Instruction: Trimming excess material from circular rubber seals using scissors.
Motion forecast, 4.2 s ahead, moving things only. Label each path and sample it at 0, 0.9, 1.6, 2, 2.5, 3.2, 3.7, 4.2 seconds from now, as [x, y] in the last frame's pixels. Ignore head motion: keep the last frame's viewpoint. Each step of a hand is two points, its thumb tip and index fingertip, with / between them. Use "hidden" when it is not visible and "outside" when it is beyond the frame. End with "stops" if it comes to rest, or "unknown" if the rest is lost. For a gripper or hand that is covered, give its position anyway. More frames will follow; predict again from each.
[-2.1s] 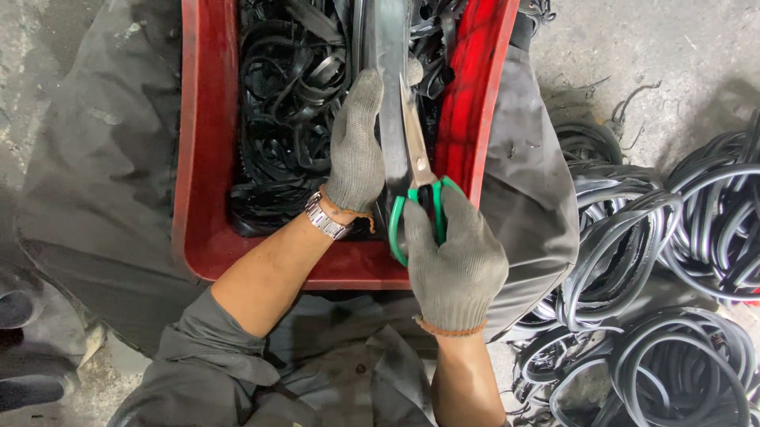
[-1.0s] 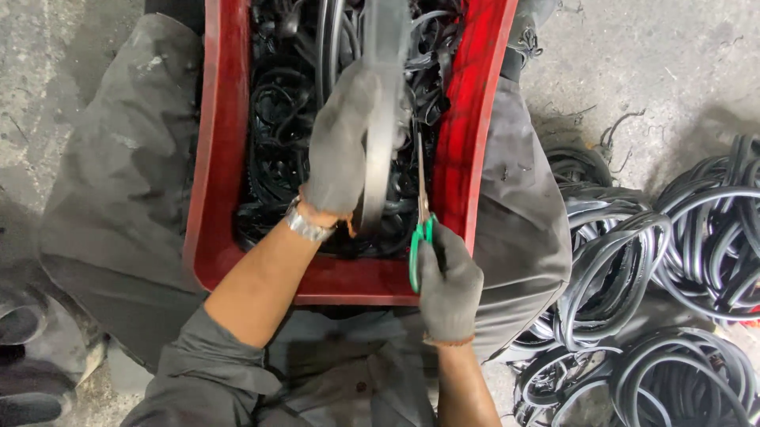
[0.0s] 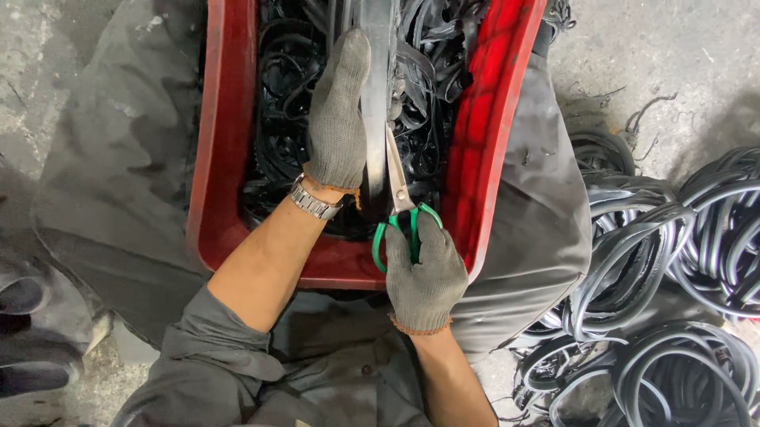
green-handled scissors: [403, 202] [421, 171] [402, 229] [401, 214] [402, 204] [415, 160] [419, 102] [446, 26]
black rubber ring seal: [370, 77] [386, 70] [377, 83] [373, 85] [374, 81] [376, 66] [369, 86] [378, 79]
left hand: [353, 47]/[383, 46] [383, 77]/[412, 72] [371, 63]/[404, 56] [357, 66]/[373, 46] [357, 60]/[386, 33] [381, 74]/[409, 64] [378, 78]/[407, 70] [381, 116]/[400, 90]
right hand: [392, 224]/[417, 212] [409, 198]/[432, 183] [393, 258]/[416, 235] [390, 240]/[418, 226] [388, 228]/[415, 215] [404, 186]/[436, 171] [408, 125]/[431, 131] [445, 35]/[462, 50]

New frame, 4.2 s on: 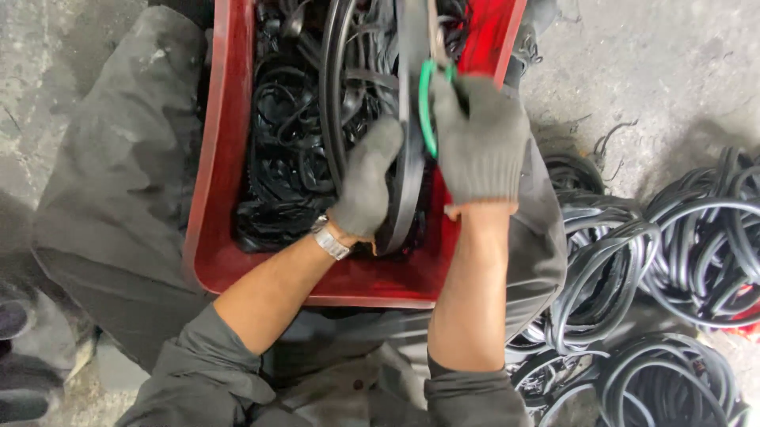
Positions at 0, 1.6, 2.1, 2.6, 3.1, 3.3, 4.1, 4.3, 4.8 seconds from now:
green-handled scissors: [438, 62] [613, 276] [570, 285] outside outside [683, 331] [686, 413] outside outside
black rubber ring seal: [378, 107] [337, 66] [404, 189] [588, 121] outside [741, 287] stops
black rubber ring seal with ragged edge: [603, 287] [603, 287] [603, 287] [603, 287] [603, 287] [603, 287] [664, 370] outside outside
left hand: [380, 139]/[397, 116] [96, 130]/[107, 109] unknown
right hand: [438, 70]/[453, 82] [556, 283]/[559, 264] [564, 324]/[549, 282] [731, 245]/outside outside [651, 321]/[659, 330] [672, 398]/[684, 391] outside [754, 343]/[736, 314]

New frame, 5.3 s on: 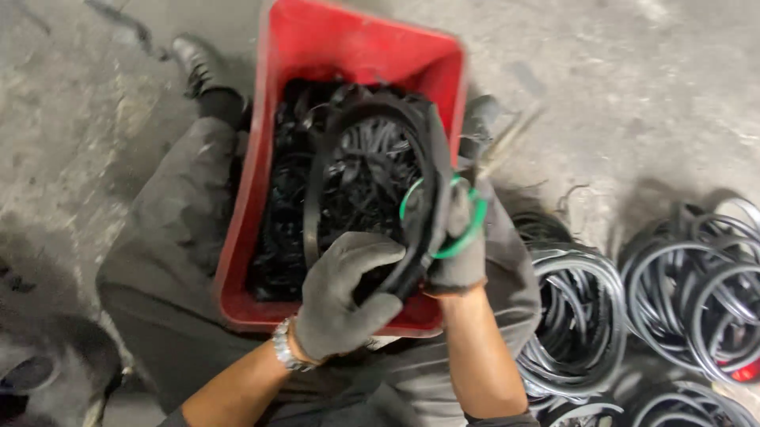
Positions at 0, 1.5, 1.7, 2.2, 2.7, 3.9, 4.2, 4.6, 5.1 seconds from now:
green-handled scissors: [473, 180] [389, 240] [383, 239] [388, 261] [481, 390] [402, 252] [406, 244] [391, 242] [391, 242]
black rubber ring seal with ragged edge: [378, 199] [360, 170] [357, 167] [354, 222] [392, 274] [324, 210] [314, 209] [322, 212] [323, 219]
wide rubber trim strip: hidden [396, 143] [387, 144] [371, 146] [291, 108] hidden hidden hidden hidden
left hand: [395, 287]/[396, 250] [384, 254]/[378, 205] [377, 244]/[370, 223] [352, 123]/[351, 116] [233, 83]/[233, 85] [285, 212]/[267, 189] [252, 205]/[240, 195] [266, 213]/[251, 199] [268, 197]/[260, 183]
right hand: [459, 187]/[434, 180] [359, 274]/[360, 259] [353, 276]/[353, 259] [367, 293]/[369, 274] [418, 346]/[419, 323] [369, 268]/[379, 265] [389, 254]/[400, 263] [357, 202]/[349, 194] [324, 159]/[335, 179]

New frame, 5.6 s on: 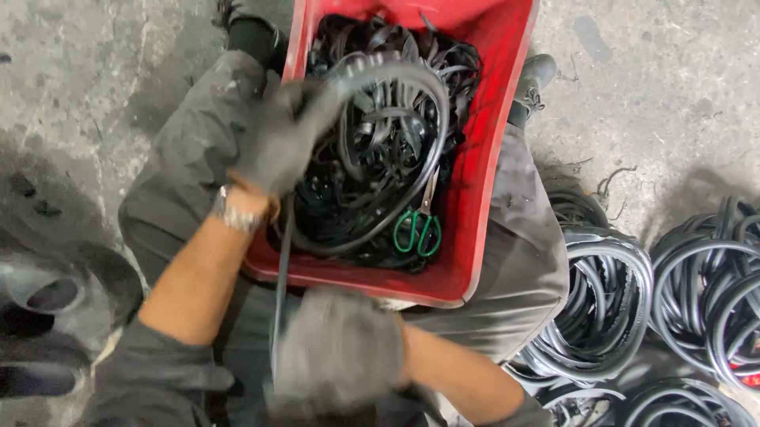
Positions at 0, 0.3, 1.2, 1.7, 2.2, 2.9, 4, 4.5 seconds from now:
green-handled scissors: [423, 213] [423, 213] [409, 212] [422, 212] [501, 255] [519, 193] [514, 203] [513, 201]
black rubber ring seal with ragged edge: [366, 157] [356, 140] [349, 112] [340, 117] [426, 118] [438, 132] [428, 147] [424, 141]
thin rubber trim strip: [283, 285] [474, 352] hidden hidden hidden hidden hidden hidden
left hand: [334, 96]/[329, 99] [310, 60]/[311, 70] [349, 70]/[333, 71] [316, 77]/[295, 54] [405, 122]/[390, 86] [464, 179]/[469, 163] [357, 87]/[358, 90] [359, 154]/[366, 156]
right hand: [304, 338]/[300, 321] [531, 283]/[524, 271] [411, 214]/[425, 223] [412, 210]/[413, 231] [449, 282]/[454, 268] [473, 217]/[508, 206] [476, 219]/[502, 215] [471, 222]/[500, 216]

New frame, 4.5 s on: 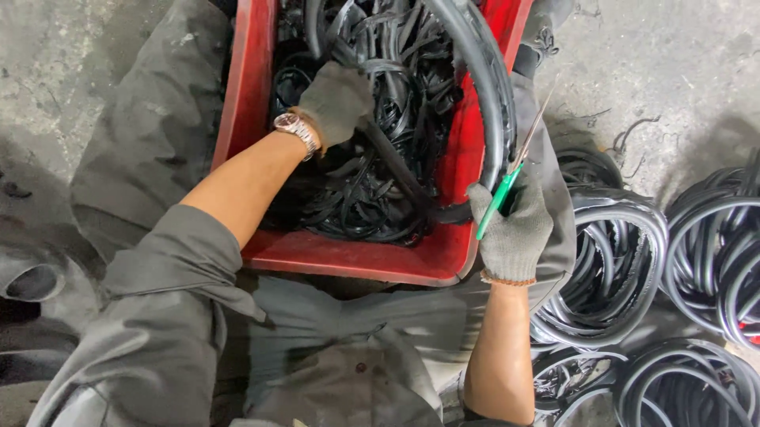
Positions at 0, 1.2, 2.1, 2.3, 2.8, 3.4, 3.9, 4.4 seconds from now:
green-handled scissors: [518, 164] [542, 167] [454, 221] [445, 225] [445, 250] [420, 252] [417, 246] [417, 244]
black rubber ring seal with ragged edge: [413, 95] [428, 95] [376, 108] [404, 93] [383, 108] [384, 123] [379, 126] [374, 126]
left hand: [343, 115]/[352, 116] [397, 177]/[395, 157] outside outside [369, 77]/[439, 65] [371, 84]/[435, 76] [364, 84]/[427, 78] [354, 78]/[410, 84]
right hand: [470, 189]/[504, 180] [499, 192]/[506, 183] [413, 246]/[421, 232] [409, 248]/[417, 232] [428, 274]/[450, 267] [408, 273]/[428, 270] [402, 266]/[428, 259] [404, 264]/[428, 254]

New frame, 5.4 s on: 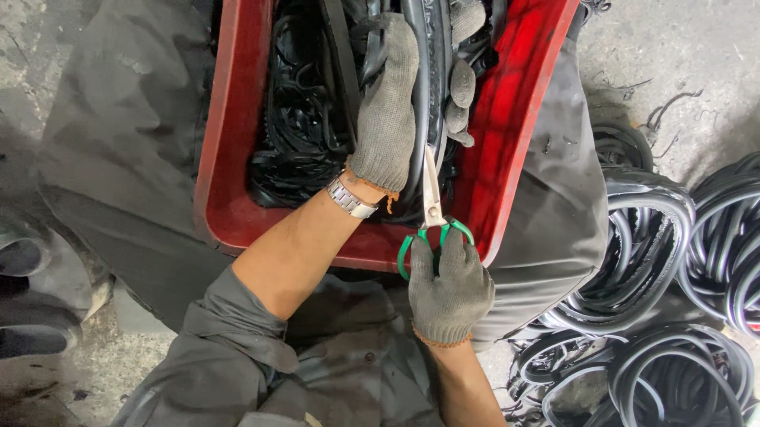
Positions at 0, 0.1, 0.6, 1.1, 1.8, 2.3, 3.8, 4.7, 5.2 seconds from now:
green-handled scissors: [433, 215] [435, 212] [432, 221] [437, 206] [452, 180] [471, 174] [438, 202] [436, 234] [454, 211]
left hand: [400, 32]/[467, 39] [403, 29]/[470, 33] [398, 24]/[473, 29] [404, 33]/[474, 27] [419, 46]/[490, 49] [418, 45]/[488, 71] [414, 40]/[479, 33] [409, 35]/[477, 25] [410, 32]/[471, 22]
right hand: [417, 238]/[450, 223] [417, 235]/[452, 223] [414, 244]/[435, 242] [421, 229]/[451, 223] [433, 206]/[461, 204] [471, 204]/[479, 188] [415, 225]/[447, 219] [421, 258]/[452, 240] [438, 233]/[453, 221]

